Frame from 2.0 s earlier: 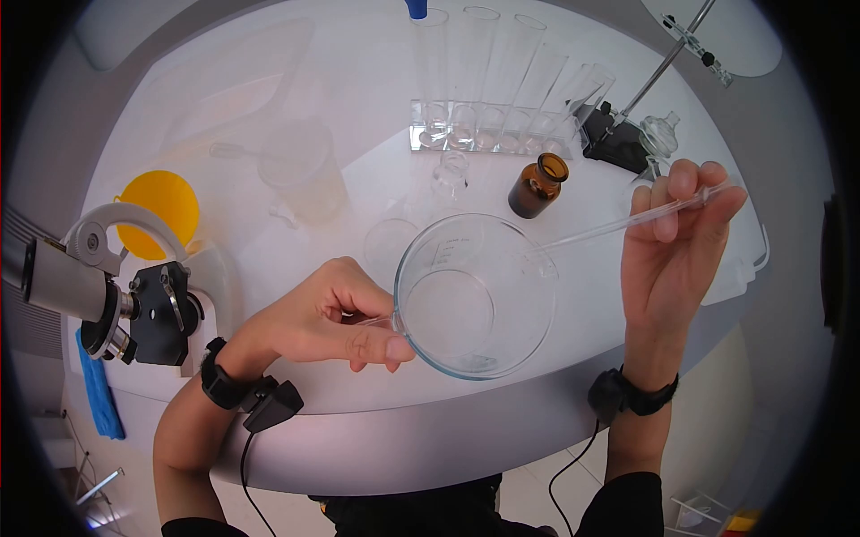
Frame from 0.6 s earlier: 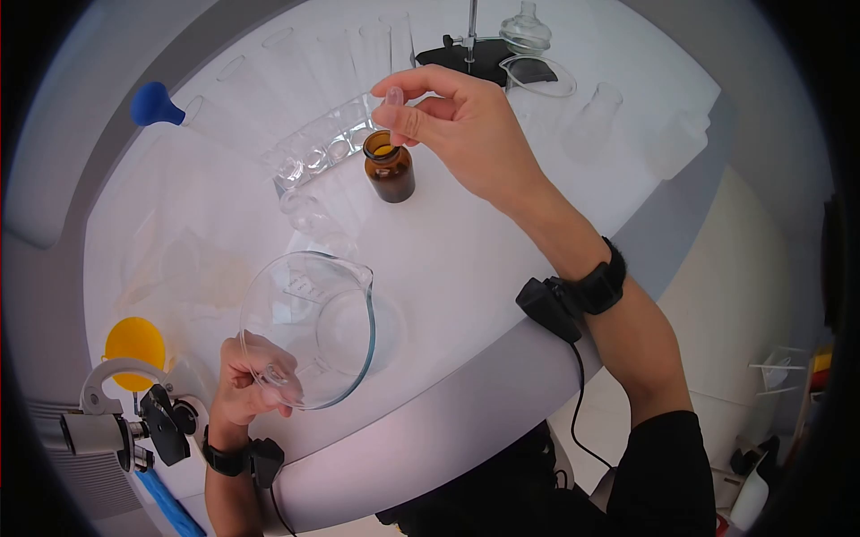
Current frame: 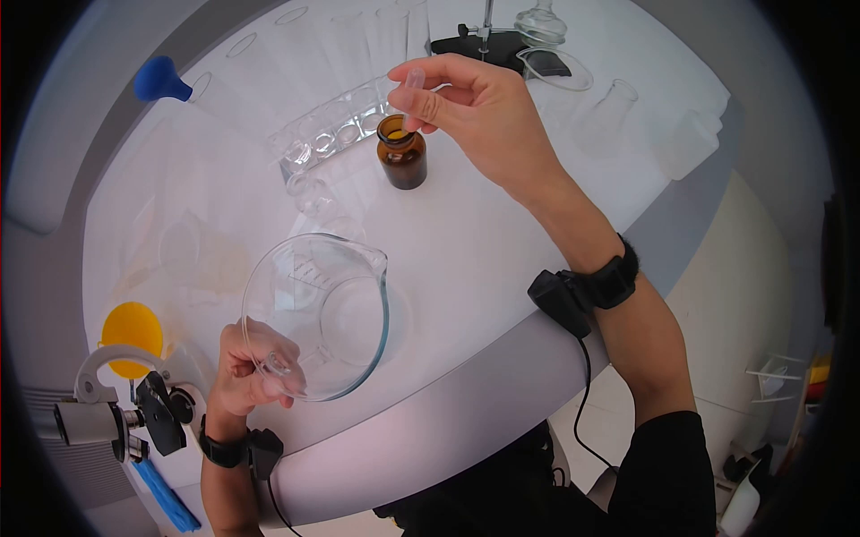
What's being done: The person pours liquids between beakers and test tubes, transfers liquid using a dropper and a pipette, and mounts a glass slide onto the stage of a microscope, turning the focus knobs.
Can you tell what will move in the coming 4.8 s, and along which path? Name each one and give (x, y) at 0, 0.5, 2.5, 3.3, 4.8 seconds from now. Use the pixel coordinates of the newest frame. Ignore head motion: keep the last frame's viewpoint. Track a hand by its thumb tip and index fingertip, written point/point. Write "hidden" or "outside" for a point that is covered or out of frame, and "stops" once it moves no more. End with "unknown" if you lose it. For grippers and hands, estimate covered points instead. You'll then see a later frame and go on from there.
clear plastic dropper: (407, 114) (404, 116) (411, 113) (411, 113) (445, 66)
right hand: (399, 93)/(398, 91) (401, 97)/(402, 101) (416, 79)/(401, 79) (415, 83)/(403, 78) outside

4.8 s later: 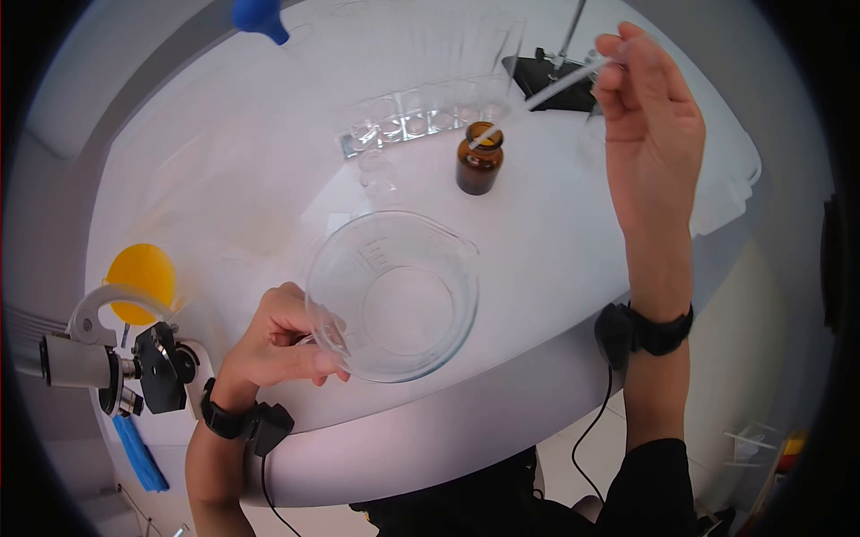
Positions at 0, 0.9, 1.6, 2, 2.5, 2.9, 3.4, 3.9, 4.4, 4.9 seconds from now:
clear plastic dropper: (552, 90) (566, 132) (502, 119) (481, 142) stops
left hand: (338, 363)/(339, 364) (343, 370)/(361, 357) (337, 366)/(344, 363) (336, 370)/(337, 365) stops
right hand: (653, 58)/(624, 28) (682, 93)/(615, 53) (512, 99)/(497, 106) (493, 117)/(483, 116) (489, 122)/(485, 103) (488, 120)/(483, 110) (495, 110)/(482, 113) stops

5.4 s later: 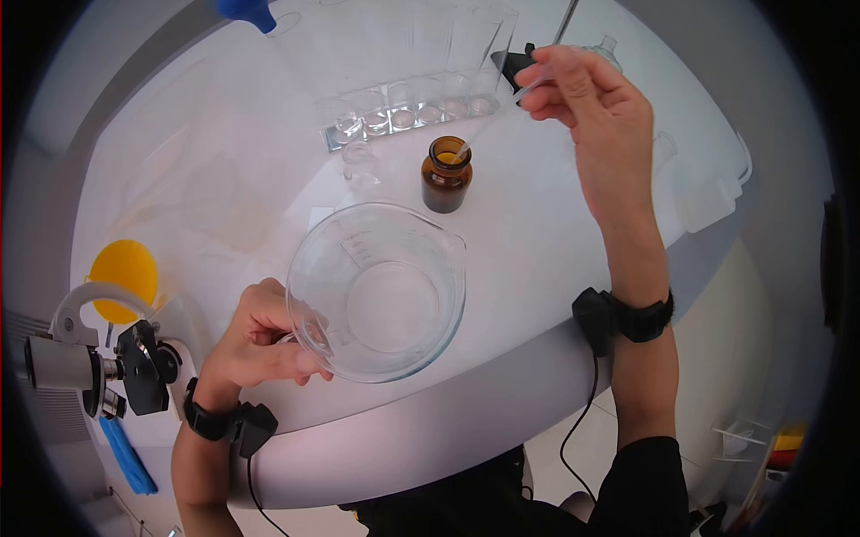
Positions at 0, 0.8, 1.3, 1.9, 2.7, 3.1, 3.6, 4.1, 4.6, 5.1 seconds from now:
clear plastic dropper: (512, 102) (543, 164) (521, 218) (551, 144) (472, 132) (472, 129) (472, 132) (521, 88) (547, 132) (515, 198)
left hand: (319, 366)/(321, 364) (321, 368)/(326, 368) (320, 368)/(327, 367) (324, 366)/(331, 362) (319, 367)/(318, 365) (316, 368)/(315, 366) (316, 367)/(316, 367) (317, 365)/(321, 365) (324, 366)/(339, 358) (325, 369)/(341, 360)
right hand: (556, 58)/(528, 62) (676, 84)/(583, 68) (662, 155)/(572, 126) (670, 86)/(602, 69) (487, 103)/(475, 108) (483, 104)/(472, 109) (482, 108)/(470, 116) (602, 42)/(564, 42) (686, 81)/(599, 37) (663, 121)/(570, 109)

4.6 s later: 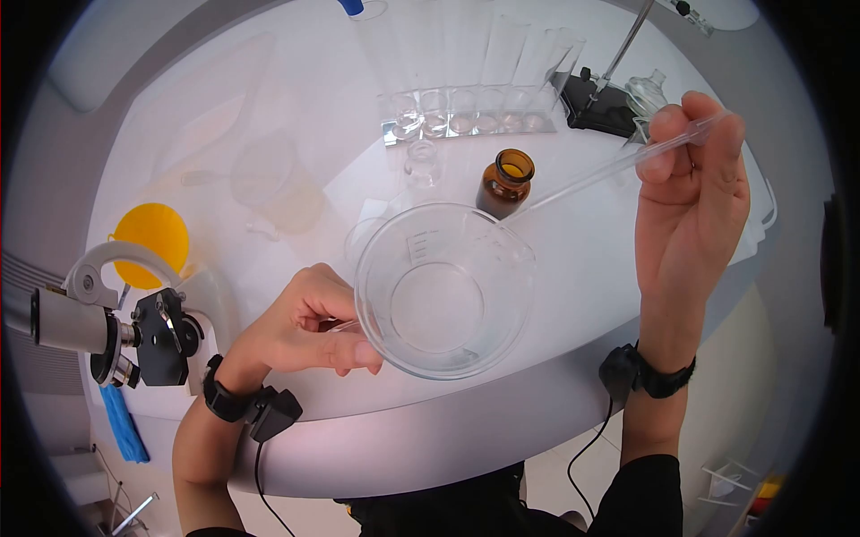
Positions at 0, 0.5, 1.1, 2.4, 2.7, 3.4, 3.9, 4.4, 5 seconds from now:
glass measuring cup with handle: (443, 295) (443, 294) (443, 293) (444, 282) (446, 281) (442, 284) (427, 297) (420, 293) (419, 292)
clear plastic dropper: (622, 165) (596, 221) (579, 250) (535, 205) (536, 200) (605, 109) (553, 148) stops
left hand: (376, 359)/(389, 353) (377, 362)/(391, 355) (376, 359)/(374, 358) (382, 354)/(381, 349) (385, 344)/(388, 348) (383, 347)/(388, 349) (366, 364)/(362, 360) (364, 359)/(358, 358) (361, 358)/(356, 358)
right hand: (741, 141)/(676, 89) (725, 177)/(652, 152) (695, 236)/(650, 189) (559, 172)/(560, 160) (567, 167)/(569, 155) (701, 90)/(662, 74) (574, 121)/(553, 117) (555, 129)/(535, 128) (558, 124)/(547, 129)

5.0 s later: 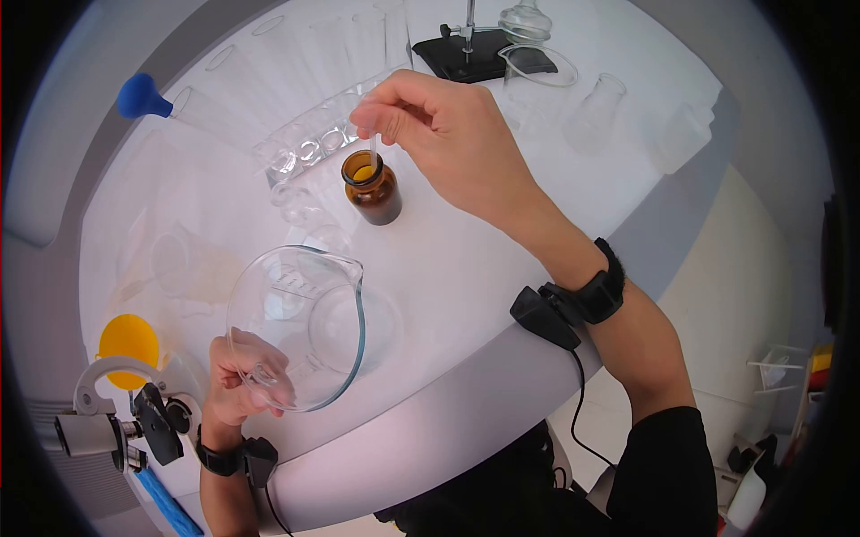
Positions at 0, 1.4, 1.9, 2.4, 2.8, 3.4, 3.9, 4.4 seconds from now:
clear plastic dropper: (372, 142) (371, 142) (372, 141) (372, 143) (400, 82) (377, 177) (368, 216) (371, 182)
left hand: (261, 401)/(283, 398) (260, 400)/(284, 397) (260, 400)/(284, 397) (262, 402)/(284, 397) (275, 396)/(286, 397) (288, 394)/(302, 387) (284, 390)/(298, 390) (285, 384)/(300, 388)
right hand: (366, 116)/(372, 121) (357, 128)/(356, 130) (367, 122)/(360, 128) (368, 118)/(362, 125) (447, 5)/(421, 17) (481, 31)/(382, 58) (443, 84)/(387, 108) (451, 77)/(405, 84)

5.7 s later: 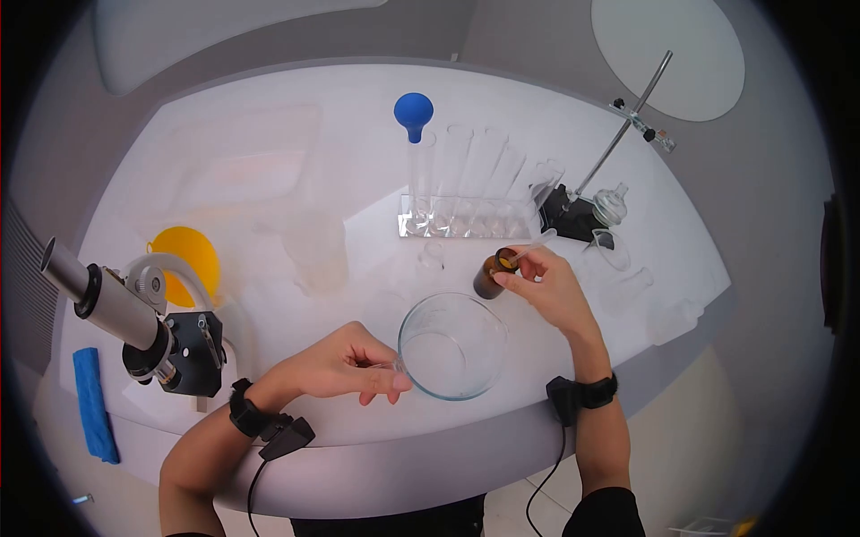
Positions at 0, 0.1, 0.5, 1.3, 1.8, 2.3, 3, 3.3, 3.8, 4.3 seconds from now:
clear plastic dropper: (525, 256) (540, 241) (558, 230) stops
amber glass bottle: (494, 274) (509, 263) (528, 249) stops
left hand: (410, 384)/(389, 403) (410, 383)/(388, 403) (410, 381)/(388, 402) (410, 383)/(388, 404) (414, 378)/(390, 398) (413, 381)/(393, 396) (412, 383)/(387, 395) (413, 383)/(388, 393) (408, 371)/(386, 380) (407, 362)/(382, 385)
right hand: (498, 279)/(503, 255) (511, 265)/(517, 245) (531, 246)/(539, 235) (538, 251)/(569, 264) (503, 284)/(538, 294) (495, 297)/(527, 302) (496, 295)/(525, 301) (499, 291)/(528, 300) (676, 262)/(660, 269) (673, 313)/(693, 305)

